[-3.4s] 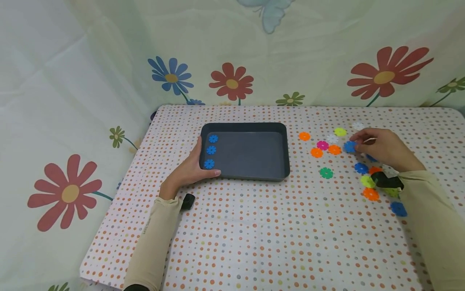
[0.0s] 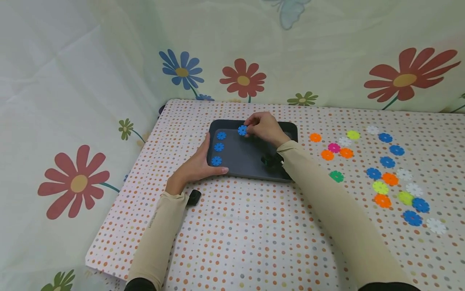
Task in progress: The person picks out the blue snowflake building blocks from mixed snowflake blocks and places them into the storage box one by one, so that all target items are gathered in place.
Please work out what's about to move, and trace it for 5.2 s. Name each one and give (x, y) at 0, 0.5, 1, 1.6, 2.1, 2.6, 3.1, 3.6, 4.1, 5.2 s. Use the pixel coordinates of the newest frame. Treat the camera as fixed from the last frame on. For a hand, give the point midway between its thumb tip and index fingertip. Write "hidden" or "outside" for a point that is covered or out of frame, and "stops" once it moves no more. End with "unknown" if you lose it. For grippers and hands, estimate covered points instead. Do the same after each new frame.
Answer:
right hand: (256, 128) (250, 129) (251, 133) (252, 132) (260, 130) (281, 123) (304, 121) (338, 118) (365, 117) (386, 162)

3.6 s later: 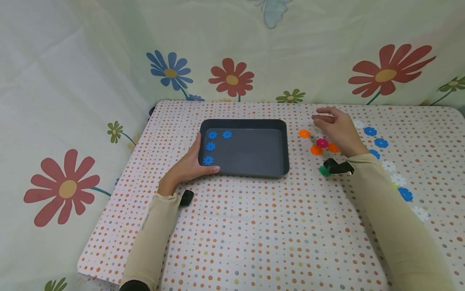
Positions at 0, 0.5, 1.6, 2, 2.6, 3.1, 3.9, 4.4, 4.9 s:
blue snowflake block: (360, 166) (360, 166) (360, 166) (361, 165) (358, 164) (350, 160) (342, 153) (333, 148) (324, 145)
right hand: (325, 114) (350, 113) (371, 155) (374, 164) (372, 161) (363, 156) (353, 149) (343, 143) (334, 140)

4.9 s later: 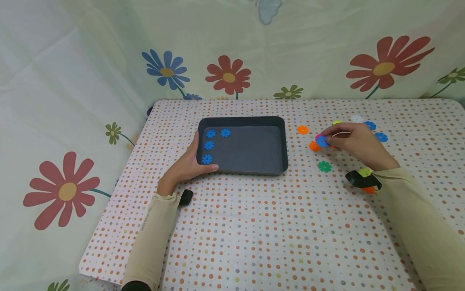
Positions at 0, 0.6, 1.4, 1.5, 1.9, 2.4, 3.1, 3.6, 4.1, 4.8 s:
blue snowflake block: (322, 141) (307, 139) (287, 136) (284, 136) (274, 134) (260, 132) (240, 136) (228, 136) (222, 138) (224, 143)
right hand: (332, 137) (317, 134) (297, 131) (294, 131) (285, 129) (270, 128) (251, 132) (240, 132) (234, 135) (237, 139)

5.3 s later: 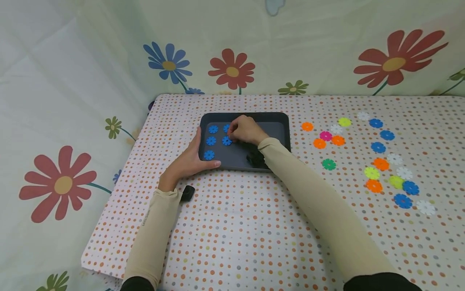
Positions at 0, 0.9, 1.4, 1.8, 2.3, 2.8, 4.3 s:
right hand: (240, 137) (240, 137) (245, 132) (259, 127) (279, 130) (304, 133) (380, 164)

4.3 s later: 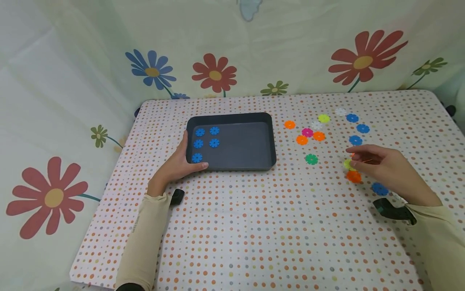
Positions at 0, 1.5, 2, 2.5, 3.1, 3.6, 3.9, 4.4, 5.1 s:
blue snowflake block: hidden (388, 175) (390, 173) (382, 169) (364, 163) (344, 158) (329, 156) (308, 153) (286, 147)
right hand: (357, 156) (402, 174) (409, 168) (400, 164) (378, 157) (356, 153) (341, 151) (319, 148) (298, 142)

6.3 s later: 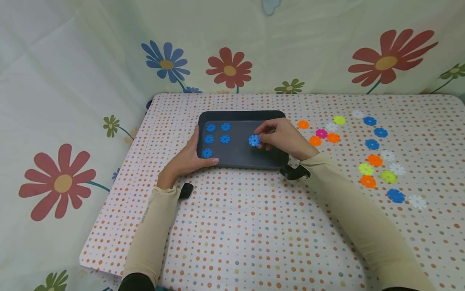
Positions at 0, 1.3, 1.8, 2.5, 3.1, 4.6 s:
blue snowflake block: (254, 141) (226, 149) (224, 152) stops
right hand: (266, 138) (238, 145) (236, 147) (237, 148) (240, 145) (311, 140)

